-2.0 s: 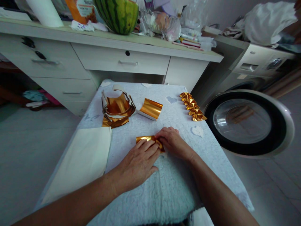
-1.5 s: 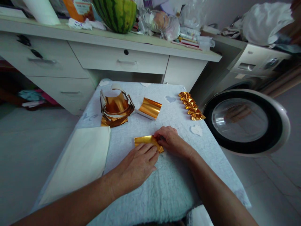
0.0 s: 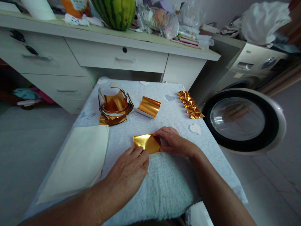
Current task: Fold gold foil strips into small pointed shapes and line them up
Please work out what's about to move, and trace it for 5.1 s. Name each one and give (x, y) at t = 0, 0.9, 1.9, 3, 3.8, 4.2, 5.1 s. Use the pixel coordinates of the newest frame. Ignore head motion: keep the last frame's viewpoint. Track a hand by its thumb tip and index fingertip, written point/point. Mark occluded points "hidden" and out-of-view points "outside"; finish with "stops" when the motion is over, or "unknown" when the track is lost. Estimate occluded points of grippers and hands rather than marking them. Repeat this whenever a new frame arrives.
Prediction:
left hand: (147, 169)/(146, 162) (132, 165)/(135, 169) (136, 158)/(142, 158) (144, 155)/(146, 152) (140, 145)/(138, 148) stops
right hand: (160, 150)/(153, 138) (162, 149)/(154, 138) (163, 148)/(154, 130) (158, 148)/(156, 149) (156, 142)/(159, 145) (156, 142)/(159, 145) (156, 143)/(162, 143)

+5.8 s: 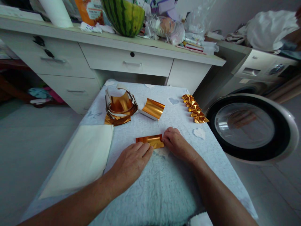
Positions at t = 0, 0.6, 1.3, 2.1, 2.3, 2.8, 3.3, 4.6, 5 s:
left hand: (143, 154)/(152, 150) (143, 154)/(151, 151) (134, 161)/(141, 155) (133, 161)/(140, 157) (134, 160)/(146, 151) (134, 158)/(145, 151) (129, 161)/(133, 162) (144, 146)/(144, 133) (143, 145)/(137, 128)
right hand: (162, 138)/(165, 144) (159, 146)/(155, 148) (144, 145)/(153, 144) (161, 143)/(167, 133) (164, 142)/(168, 134) (152, 145)/(158, 126) (155, 145)/(159, 135) (159, 139)/(161, 140) (160, 138)/(164, 138)

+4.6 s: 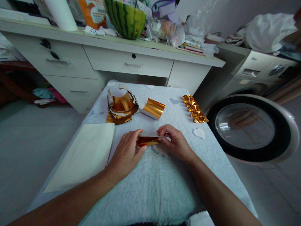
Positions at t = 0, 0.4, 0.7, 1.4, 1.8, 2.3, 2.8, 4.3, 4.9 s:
gold foil strip with white backing: (150, 141) (149, 138) (149, 134) (152, 130) (148, 127) (147, 128) (152, 133) (148, 150) (146, 148)
left hand: (144, 145)/(144, 132) (143, 143)/(137, 127) (143, 139)/(137, 124) (139, 141)/(135, 133) (147, 150)/(153, 134) (143, 140)/(144, 139) (142, 141)/(143, 136) (134, 146)/(145, 134) (147, 151)/(144, 145)
right hand: (159, 138)/(161, 139) (160, 137)/(164, 137) (161, 137)/(165, 124) (161, 133)/(164, 123) (155, 140)/(158, 124) (152, 143)/(152, 130) (166, 136)/(164, 135) (155, 161)/(154, 153) (154, 151)/(153, 153)

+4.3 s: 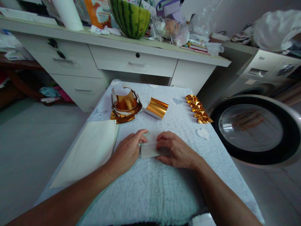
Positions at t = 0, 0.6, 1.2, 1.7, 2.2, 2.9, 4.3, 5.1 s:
gold foil strip with white backing: (151, 149) (149, 147) (151, 145) (150, 142) stops
left hand: (137, 145)/(148, 133) (150, 150)/(147, 144) (145, 144)/(146, 138) (145, 143)/(145, 133) (146, 140)/(145, 135) (145, 142)/(141, 135) (143, 141)/(142, 136) (144, 141)/(143, 140)
right hand: (158, 160)/(157, 153) (157, 150)/(156, 153) (157, 144)/(158, 146) (157, 144)/(159, 145) (158, 141)/(159, 143) stops

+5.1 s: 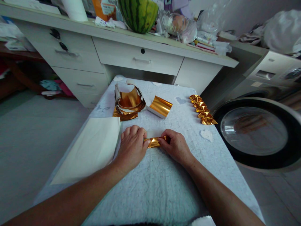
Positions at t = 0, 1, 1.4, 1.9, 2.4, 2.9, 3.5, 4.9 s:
left hand: (146, 140)/(145, 138) (146, 139)/(145, 139) (148, 140)/(150, 141) (150, 149)/(153, 149) (157, 161)/(157, 147) (157, 161)/(158, 147) (149, 166)/(147, 148) (147, 164)/(148, 149)
right hand: (160, 139)/(162, 141) (160, 139)/(162, 142) (161, 139)/(162, 142) (162, 139)/(163, 137) (166, 139)/(167, 136) (160, 142)/(154, 144) (157, 143)/(154, 142) (172, 144)/(169, 123)

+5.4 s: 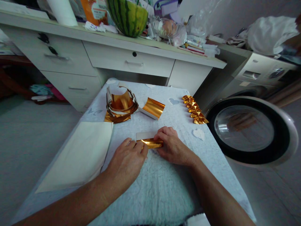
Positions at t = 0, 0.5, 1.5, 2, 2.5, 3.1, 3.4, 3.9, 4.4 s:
left hand: (142, 154)/(143, 152) (142, 145)/(146, 144) (139, 139)/(147, 135) (143, 147)/(149, 143) (149, 147)/(149, 150) (148, 144)/(148, 147) stops
right hand: (160, 149)/(155, 143) (159, 145)/(155, 145) (156, 145)/(155, 147) (156, 148)/(154, 150) (156, 148)/(155, 149) (156, 144)/(158, 148) stops

